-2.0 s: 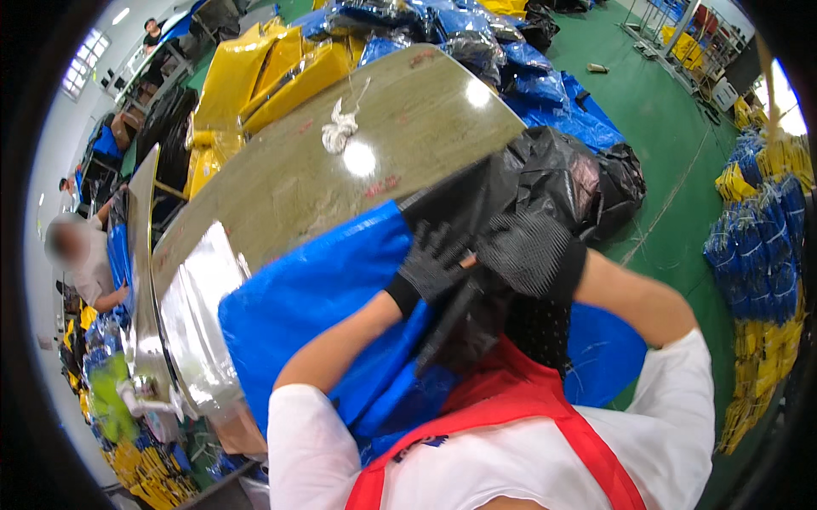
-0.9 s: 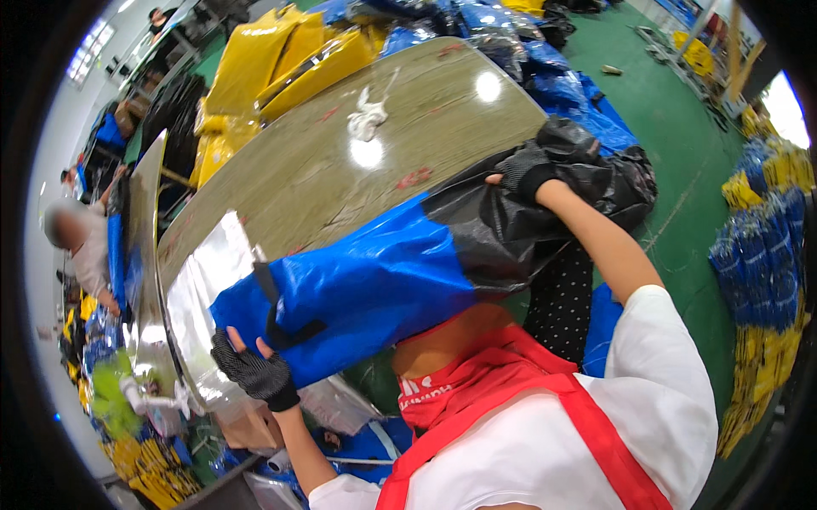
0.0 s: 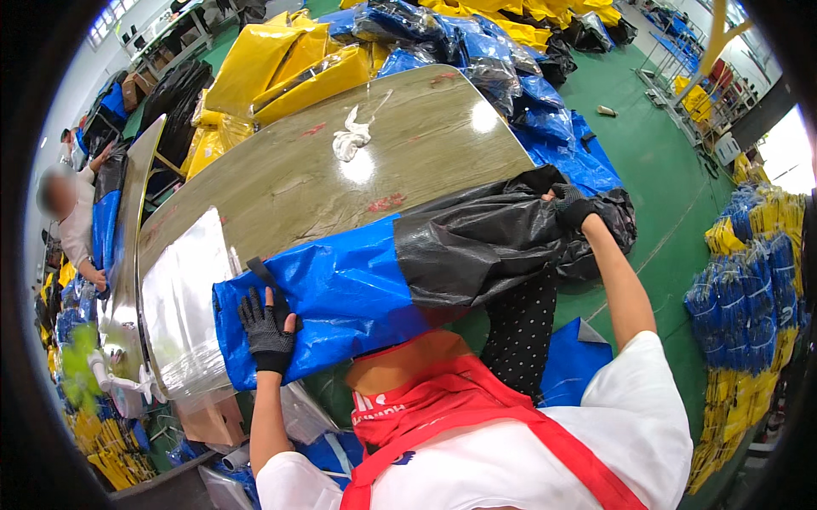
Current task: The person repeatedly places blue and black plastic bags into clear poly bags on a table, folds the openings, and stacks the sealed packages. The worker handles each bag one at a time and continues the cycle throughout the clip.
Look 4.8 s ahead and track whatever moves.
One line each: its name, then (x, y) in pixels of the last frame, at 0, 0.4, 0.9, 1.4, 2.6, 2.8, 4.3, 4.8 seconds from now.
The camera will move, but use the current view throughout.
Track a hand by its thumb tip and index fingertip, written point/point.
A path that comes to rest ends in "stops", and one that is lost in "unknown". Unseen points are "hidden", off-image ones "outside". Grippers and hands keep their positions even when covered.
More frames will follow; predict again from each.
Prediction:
blue and black plastic bag: (402, 274) (402, 260) (399, 261) (414, 255) (303, 320) (311, 321) (419, 204) (434, 232)
left hand: (292, 317)/(266, 290) (290, 319)/(267, 292) (421, 275)/(399, 232) (483, 247)/(465, 203) (283, 330)/(262, 308) (242, 385)/(223, 377) (380, 251)/(355, 239) (345, 168)/(341, 159)
right hand: (545, 199)/(551, 198) (442, 259)/(429, 226) (476, 247)/(465, 211) (566, 213)/(583, 208) (316, 318)/(303, 277) (318, 330)/(297, 294) (474, 224)/(472, 224) (482, 255)/(477, 238)

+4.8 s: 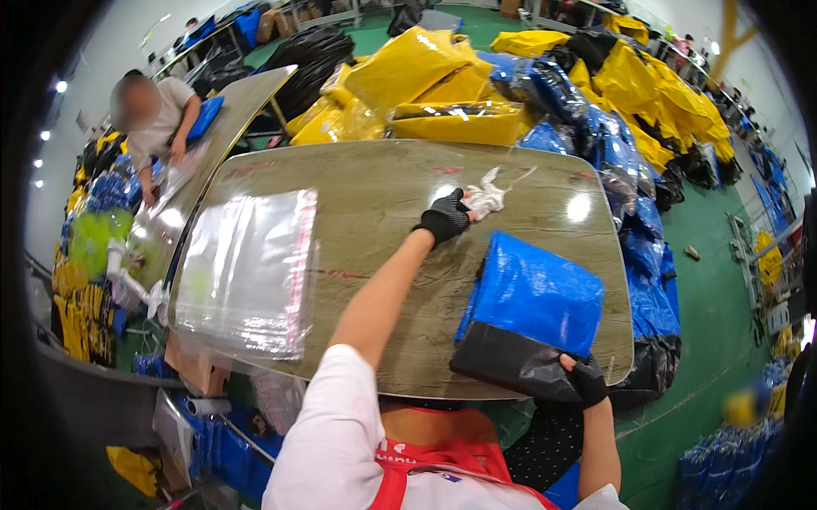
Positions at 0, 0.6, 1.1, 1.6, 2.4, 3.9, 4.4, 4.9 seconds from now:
blue and black plastic bag: (530, 316) (539, 311) (529, 404) (530, 406) (457, 433) (465, 420) (452, 427) (460, 438)
clear poly bag: hidden (356, 278) (412, 303) (415, 302) (454, 305) (505, 310) (476, 319) (473, 327)
left hand: (471, 213)/(469, 201) (384, 328)/(392, 302) (429, 343)/(438, 318) (433, 342)/(439, 320) (414, 402)/(417, 365) (430, 394)/(431, 362) (407, 433)/(402, 410) (401, 403)/(400, 395)
right hand: (564, 357)/(562, 338) (576, 356)/(566, 346) (576, 432)/(573, 413) (575, 434)/(570, 416) (514, 351)/(511, 351) (541, 406)/(529, 393) (527, 418)/(521, 403) (513, 434)/(507, 420)

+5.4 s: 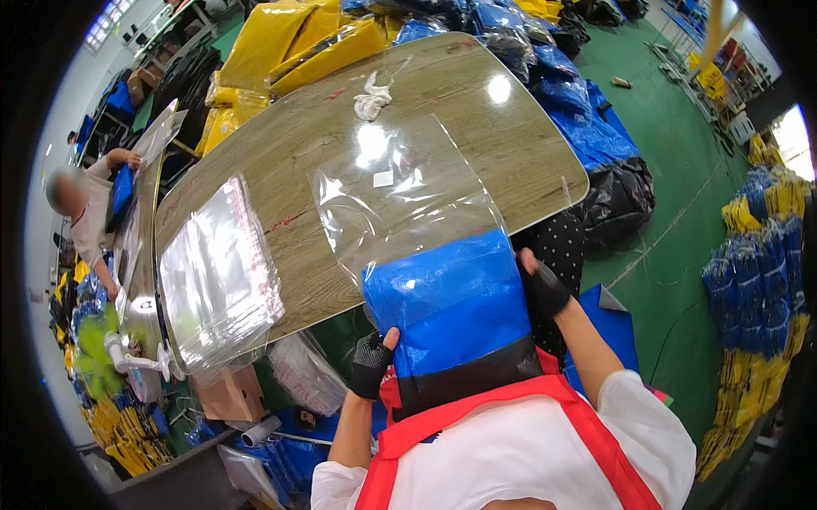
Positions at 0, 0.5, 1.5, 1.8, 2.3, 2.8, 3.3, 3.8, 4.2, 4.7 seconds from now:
blue and black plastic bag: (452, 319) (431, 329) (429, 198) (457, 200) (535, 71) (583, 138) (502, 246) (439, 320) (426, 296) (425, 285)
clear poly bag: (411, 214) (416, 252) (368, 173) (421, 184) (507, 47) (588, 116) (506, 213) (430, 291) (420, 274) (421, 263)
left hand: (394, 331)/(400, 330) (379, 336)/(383, 325) (487, 305)/(477, 300) (492, 249)/(469, 151) (588, 288)/(590, 209) (480, 223)/(413, 120) (190, 270)/(199, 240) (305, 207)/(320, 205) (327, 192)/(338, 194) (317, 173)/(337, 182)
right hand: (507, 268)/(490, 265) (491, 334)/(478, 305) (524, 237)/(522, 179) (511, 252)/(515, 201) (645, 108)/(630, 92) (671, 136)/(643, 92) (648, 139)/(633, 112) (473, 149)/(479, 148) (333, 186)/(335, 183) (335, 178)/(342, 170)

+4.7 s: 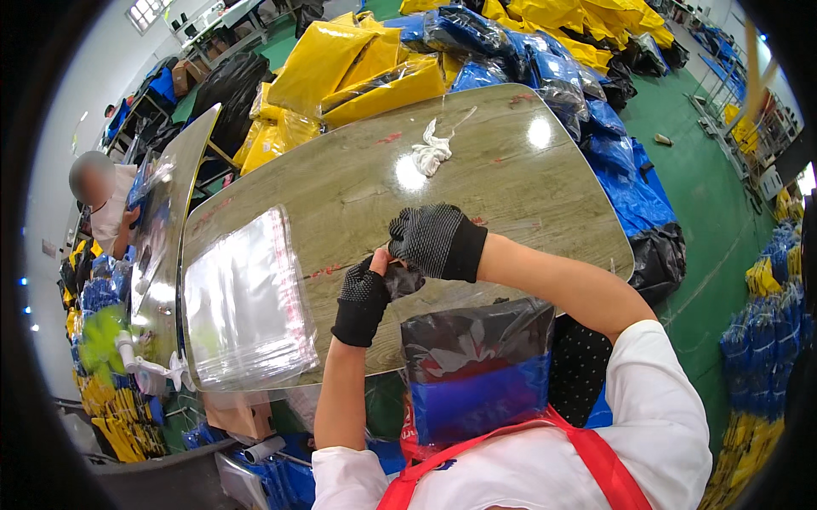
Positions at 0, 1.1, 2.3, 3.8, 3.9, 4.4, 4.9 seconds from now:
blue and black plastic bag: (476, 370) (485, 357) (530, 326) hidden hidden hidden hidden
clear poly bag: (475, 348) (484, 330) (531, 318) hidden hidden hidden hidden
blue and black plastic bag: (648, 223) (648, 223) (648, 223) (713, 160) (715, 180) (490, 266) (446, 268)
left hand: (382, 247)/(402, 259) (392, 248)/(404, 245) (449, 195)/(462, 202) (573, 194)/(566, 207) (553, 175)/(560, 198) (401, 263)/(354, 237) (250, 295)/(234, 290)
right hand: (401, 255)/(409, 246) (456, 182)/(464, 168) (614, 207)/(589, 204) (732, 172)/(722, 174) (734, 216)/(720, 215) (525, 481)/(501, 459) (560, 274)/(565, 242)

